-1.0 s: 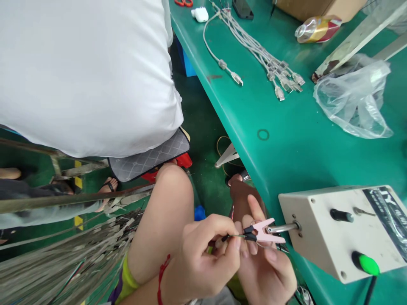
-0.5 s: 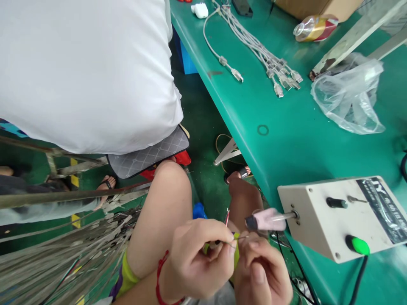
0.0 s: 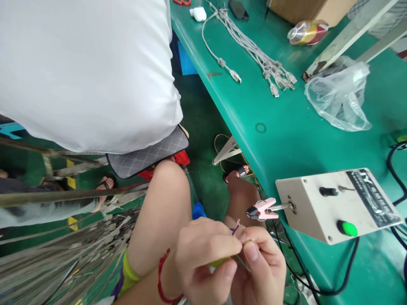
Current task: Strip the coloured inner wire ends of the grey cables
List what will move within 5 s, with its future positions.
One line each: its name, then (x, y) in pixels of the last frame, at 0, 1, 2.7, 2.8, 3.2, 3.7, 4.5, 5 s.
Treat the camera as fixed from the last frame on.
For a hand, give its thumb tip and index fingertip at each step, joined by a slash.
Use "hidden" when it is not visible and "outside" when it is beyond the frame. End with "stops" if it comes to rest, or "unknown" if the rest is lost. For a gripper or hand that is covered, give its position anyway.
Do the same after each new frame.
grey cable with coloured inner wires: (230, 239) (224, 227) (212, 225) (203, 220) outside hidden hidden hidden
left hand: (242, 253)/(245, 258) (231, 217)/(239, 227) (221, 217)/(225, 220) (201, 201)/(211, 198) (183, 185)/(187, 168) unknown
right hand: (247, 240)/(241, 245) (284, 210)/(259, 194) unknown

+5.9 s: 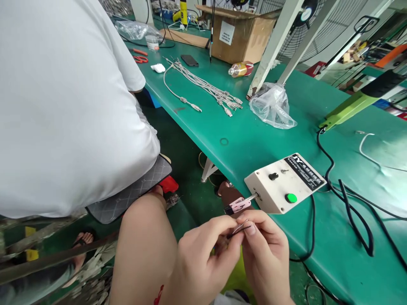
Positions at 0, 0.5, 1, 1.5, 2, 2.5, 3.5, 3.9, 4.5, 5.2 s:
grey cable with coloured inner wires: (230, 235) (232, 237) (241, 252) (230, 235) (203, 228) (210, 228) (212, 224) (211, 232) (216, 235) (207, 222)
left hand: (232, 230)/(240, 231) (232, 230)/(239, 242) (246, 245)/(246, 252) (231, 234)/(233, 247) (214, 211)/(212, 226) (218, 217)/(216, 227) (218, 211)/(220, 220) (213, 221)/(218, 229) (222, 233)/(223, 234) (215, 216)/(215, 220)
right hand: (244, 222)/(239, 222) (251, 226)/(235, 232) (270, 217)/(249, 247) (235, 228)/(233, 239) (245, 204)/(234, 223) (248, 200)/(236, 196) (244, 210)/(236, 224) (234, 235)/(232, 230) (227, 220)/(225, 229) (254, 197)/(236, 196)

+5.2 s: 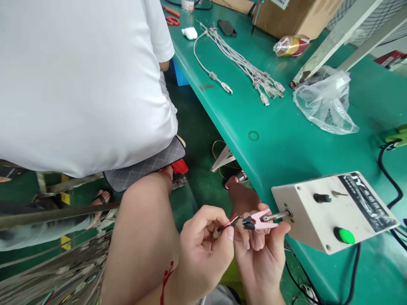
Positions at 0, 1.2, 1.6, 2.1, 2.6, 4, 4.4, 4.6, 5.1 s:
grey cable with coloured inner wires: (219, 230) (226, 253) (231, 254) (233, 261) (226, 250) (224, 231) (215, 241) (227, 259) (231, 265)
left hand: (230, 225)/(230, 232) (233, 246)/(235, 259) (239, 254)/(243, 256) (239, 261)/(245, 274) (234, 249)/(236, 259) (233, 230)/(238, 230) (223, 242)/(228, 240) (238, 270)/(241, 264) (243, 270)/(243, 271)
right hand: (288, 218)/(260, 208) (246, 253)/(242, 247) (250, 248)/(243, 248) (259, 266)/(259, 256) (263, 246)/(245, 251) (275, 230)/(255, 228) unknown

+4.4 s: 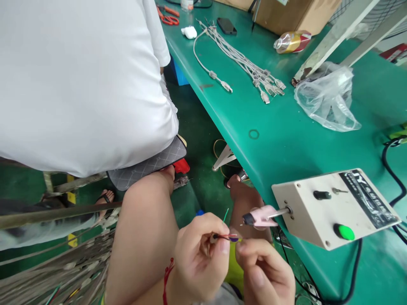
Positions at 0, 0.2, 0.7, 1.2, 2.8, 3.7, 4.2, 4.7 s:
grey cable with coloured inner wires: (215, 237) (227, 255) (231, 261) (223, 237) (226, 262) (234, 263) (229, 253) (225, 246)
left hand: (223, 238)/(228, 237) (237, 264)/(240, 259) (242, 265)/(243, 266) (238, 238)/(239, 241) (235, 269)/(237, 265) (241, 260)/(238, 266) (232, 248)/(236, 255) (235, 245)/(235, 248)

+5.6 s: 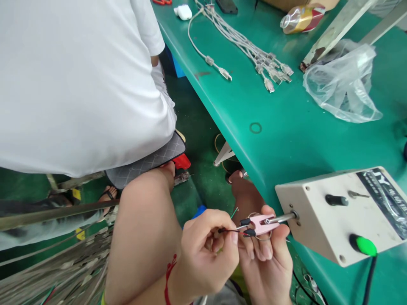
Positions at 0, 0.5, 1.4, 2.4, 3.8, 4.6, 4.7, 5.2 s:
grey cable with coloured inner wires: (220, 230) (221, 232) (217, 247) (222, 234) (230, 269) (223, 255) (220, 245) (223, 234)
left hand: (230, 229)/(234, 237) (232, 229)/(236, 235) (229, 244)/(232, 254) (230, 232)/(234, 238) (235, 260)/(240, 277) (231, 252)/(236, 261) (229, 245)/(233, 250) (229, 231)/(236, 235)
right hand: (283, 218)/(262, 210) (266, 228)/(248, 210) (270, 240)/(252, 220) (282, 219)/(263, 210) (246, 256)/(242, 256) unknown

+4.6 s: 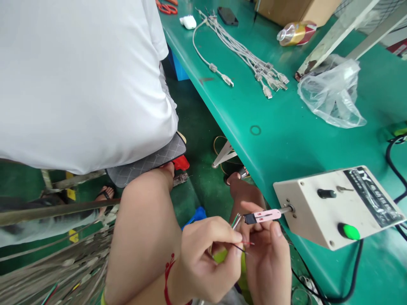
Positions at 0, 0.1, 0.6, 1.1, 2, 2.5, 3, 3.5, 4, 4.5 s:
grey cable with coloured inner wires: (228, 243) (225, 234) (227, 225) (231, 227) (233, 251) (233, 247) (220, 225) (225, 225) (223, 227) (238, 258)
left hand: (235, 242)/(240, 247) (232, 235)/(237, 237) (231, 223)/(239, 225) (234, 226)/(244, 227) (229, 244)/(236, 246) (228, 240)/(239, 249) (229, 226)/(234, 230) (231, 224)/(240, 228) (228, 225)/(236, 231) (239, 254)/(244, 259)

